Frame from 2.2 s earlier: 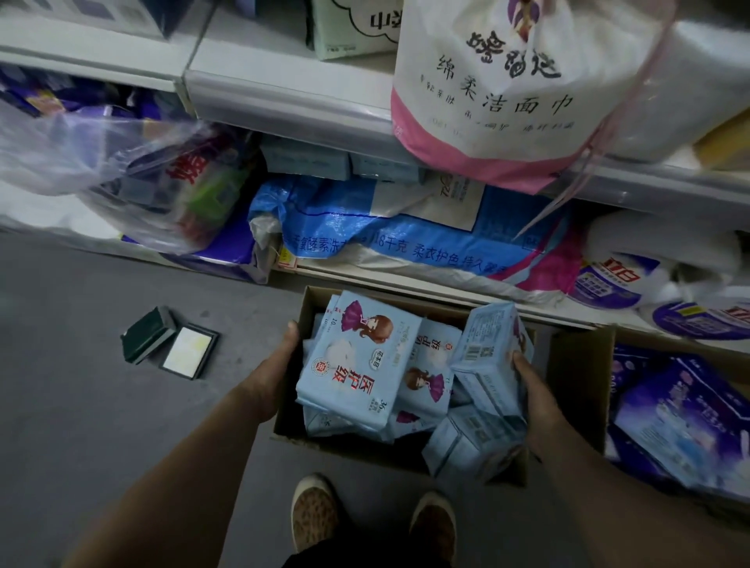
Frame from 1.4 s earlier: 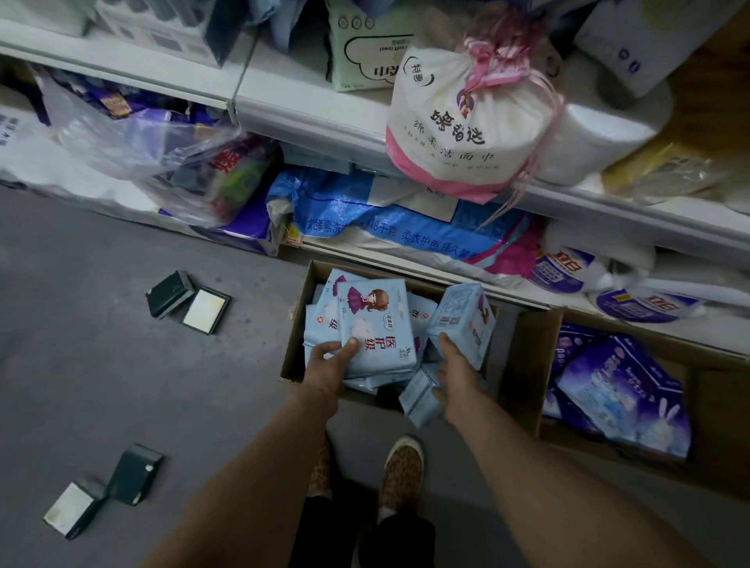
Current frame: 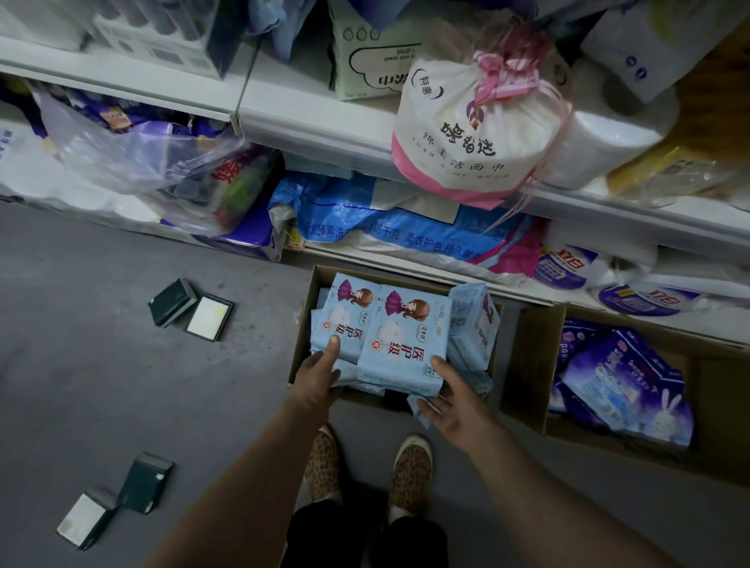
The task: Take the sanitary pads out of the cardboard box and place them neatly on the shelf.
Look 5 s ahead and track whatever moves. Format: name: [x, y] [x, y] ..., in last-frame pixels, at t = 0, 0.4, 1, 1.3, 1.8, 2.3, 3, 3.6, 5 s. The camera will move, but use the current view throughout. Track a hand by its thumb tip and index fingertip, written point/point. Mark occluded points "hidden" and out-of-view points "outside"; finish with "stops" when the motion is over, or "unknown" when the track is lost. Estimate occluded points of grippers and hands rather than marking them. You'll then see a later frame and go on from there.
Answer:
light blue sanitary pad pack with cartoon girl: [404, 340] [406, 338] [407, 337] [410, 334] [411, 342] [444, 334] outside hidden hidden
light blue sanitary pad pack with cartoon girl: [346, 316] [349, 315] [352, 316] [355, 310] [340, 326] [316, 336] hidden hidden hidden
left hand: [341, 335]/[346, 348] [343, 323]/[318, 327] [346, 327]/[337, 338] [351, 326]/[340, 334] [337, 340]/[320, 346] [290, 377]/[286, 374] unknown
right hand: [427, 363]/[426, 366] [427, 358]/[425, 361] [427, 357]/[423, 360] [429, 356]/[423, 360] [434, 368]/[430, 372] [487, 374]/[476, 371] unknown

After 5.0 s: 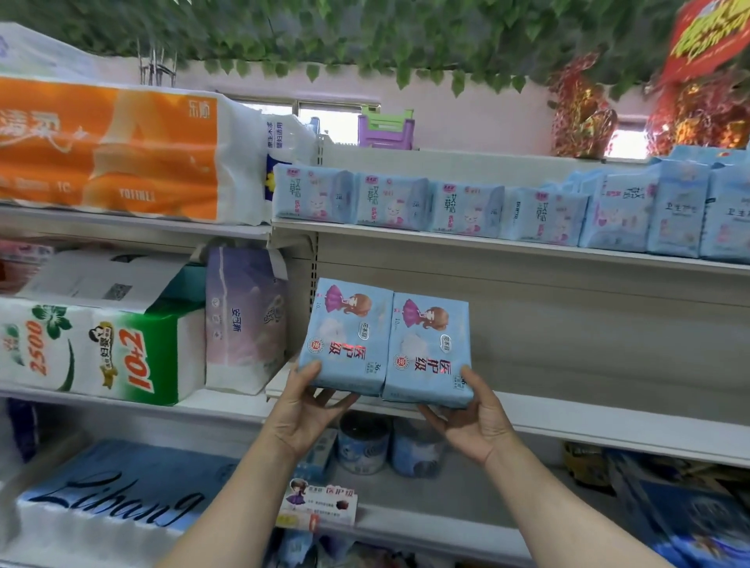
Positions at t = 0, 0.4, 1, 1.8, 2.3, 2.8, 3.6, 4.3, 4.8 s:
light blue sanitary pad pack with cartoon girl: [429, 349] [444, 347] [450, 340] [425, 363] [418, 362] [417, 360] [417, 360] [417, 360] [427, 357]
light blue sanitary pad pack with cartoon girl: [348, 335] [361, 335] [375, 329] [361, 358] [355, 340] [362, 344] [339, 336] stops
left hand: [327, 365]/[327, 353] [352, 366]/[339, 351] [367, 350]/[356, 348] [352, 346]/[349, 362] [343, 315]/[337, 336] [327, 310]/[333, 335] [326, 324]/[327, 329] [334, 317]/[345, 326] [385, 328]/[399, 336]
right hand: [454, 375]/[437, 369] [466, 368]/[445, 363] [472, 360]/[453, 358] [446, 352]/[440, 368] [422, 357]/[431, 322] [398, 336]/[386, 324] [365, 326]/[364, 327] [438, 323]/[431, 324] [473, 336]/[456, 349]

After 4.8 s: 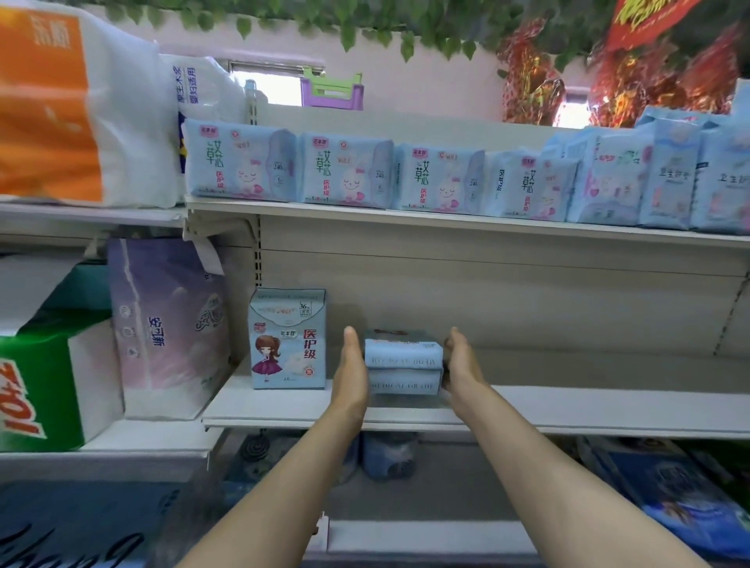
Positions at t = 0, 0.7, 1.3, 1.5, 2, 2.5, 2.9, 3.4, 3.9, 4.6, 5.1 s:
light blue sanitary pad pack with cartoon girl: [403, 363] [396, 350] [393, 349] [393, 348] [372, 343] [355, 330] [352, 323] [347, 315] [346, 312] [345, 319] [345, 319]
light blue sanitary pad pack with cartoon girl: [288, 338] [288, 338] [288, 338] [288, 338] [289, 339] [288, 326] [289, 318] [286, 312] stops
left hand: [349, 330]/[366, 336] [360, 326]/[360, 319] [351, 330]/[348, 318] [297, 336]/[289, 333] [284, 345]/[269, 341] [282, 351]/[269, 325] [283, 347]/[271, 329] [271, 338]/[257, 330] [267, 336]/[260, 330] [271, 332]/[250, 330] [287, 370]/[267, 373]
right hand: [452, 331]/[434, 348] [437, 329]/[419, 340] [401, 349]/[409, 342] [395, 361]/[408, 346] [372, 358]/[387, 352] [354, 350]/[369, 332] [345, 341]/[366, 324] [343, 342]/[367, 332] [343, 340]/[365, 331] [346, 347]/[373, 342] [345, 388]/[361, 382]

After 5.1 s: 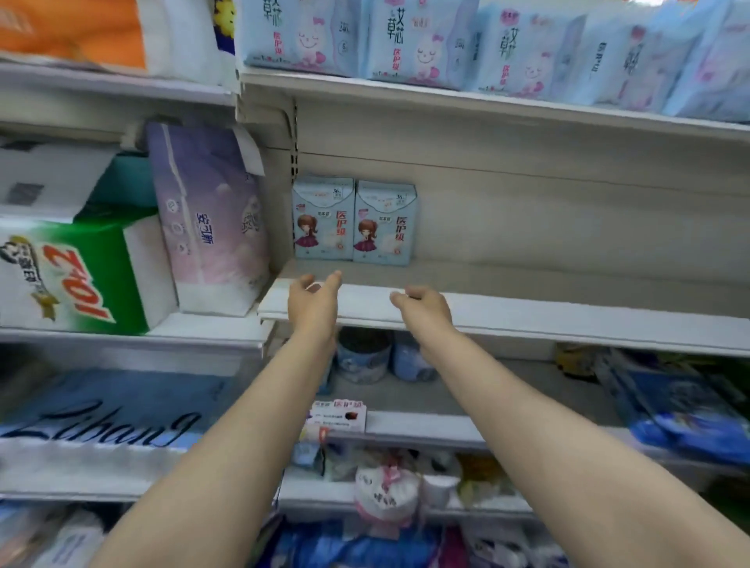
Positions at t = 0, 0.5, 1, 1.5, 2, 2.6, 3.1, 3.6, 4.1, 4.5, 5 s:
left hand: [339, 271]/[316, 276] [390, 405]/[369, 405] [399, 544]/[380, 552] outside outside outside outside outside outside outside outside
right hand: [395, 292]/[408, 289] [425, 404]/[426, 396] [443, 546]/[443, 543] outside outside outside outside outside outside outside outside

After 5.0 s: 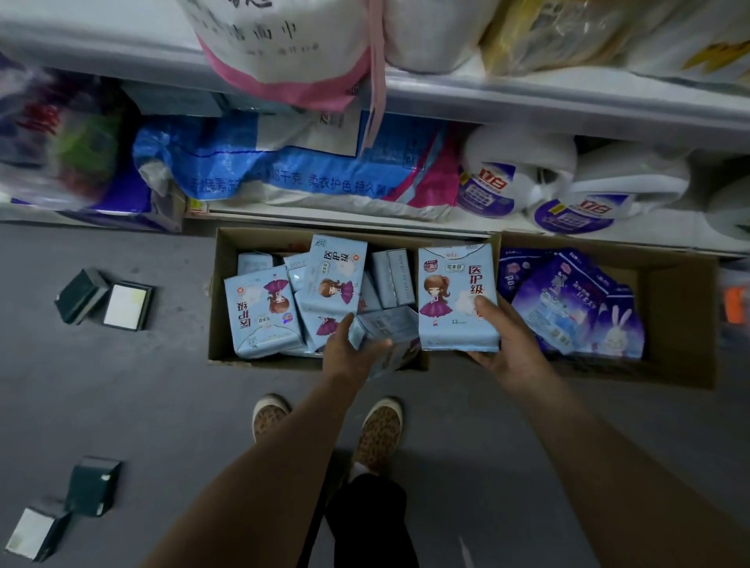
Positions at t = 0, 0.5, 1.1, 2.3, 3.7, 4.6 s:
light blue sanitary pad pack with cartoon girl: [389, 336] [390, 334] [367, 338] hidden hidden hidden
left hand: [389, 342]/[353, 316] [397, 353]/[362, 332] [360, 324]/[343, 311] unknown
right hand: [473, 303]/[472, 290] [474, 309]/[474, 296] [495, 298]/[484, 287] unknown

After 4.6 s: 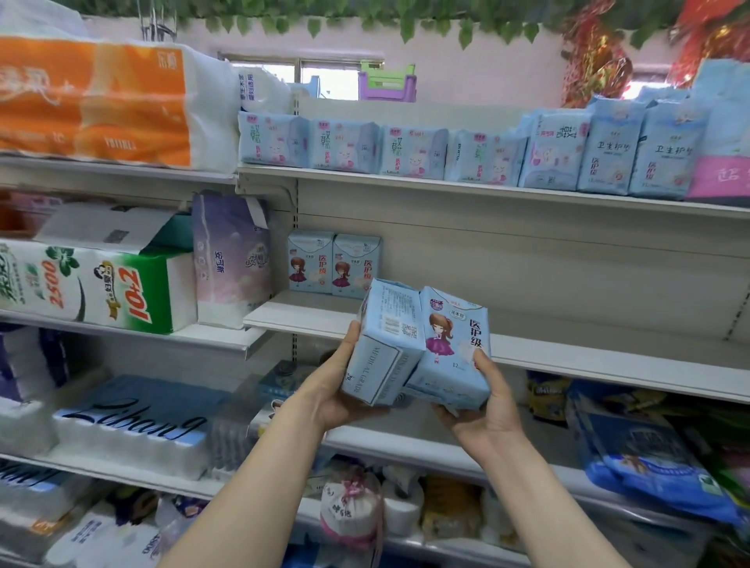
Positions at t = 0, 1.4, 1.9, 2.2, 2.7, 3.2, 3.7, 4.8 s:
light blue sanitary pad pack with cartoon girl: [451, 348] [459, 334] [446, 342] [456, 347] [457, 335] [465, 326] [457, 327] [447, 300]
light blue sanitary pad pack with cartoon girl: [384, 342] [360, 307] [370, 306] [375, 320] [375, 311] [396, 307] [391, 309] [397, 291]
left hand: [359, 322]/[396, 354] [349, 301]/[312, 313] [359, 301]/[329, 318] [350, 308]/[337, 331] [370, 318]/[344, 319] [405, 318]/[367, 311] [376, 318]/[381, 322] [386, 311]/[385, 303]
right hand: [470, 354]/[458, 354] [478, 340]/[472, 337] [462, 350]/[457, 344] [471, 353]/[466, 349] [474, 340]/[470, 333] [472, 333]/[469, 327] [472, 334]/[465, 330] [454, 311]/[454, 306]

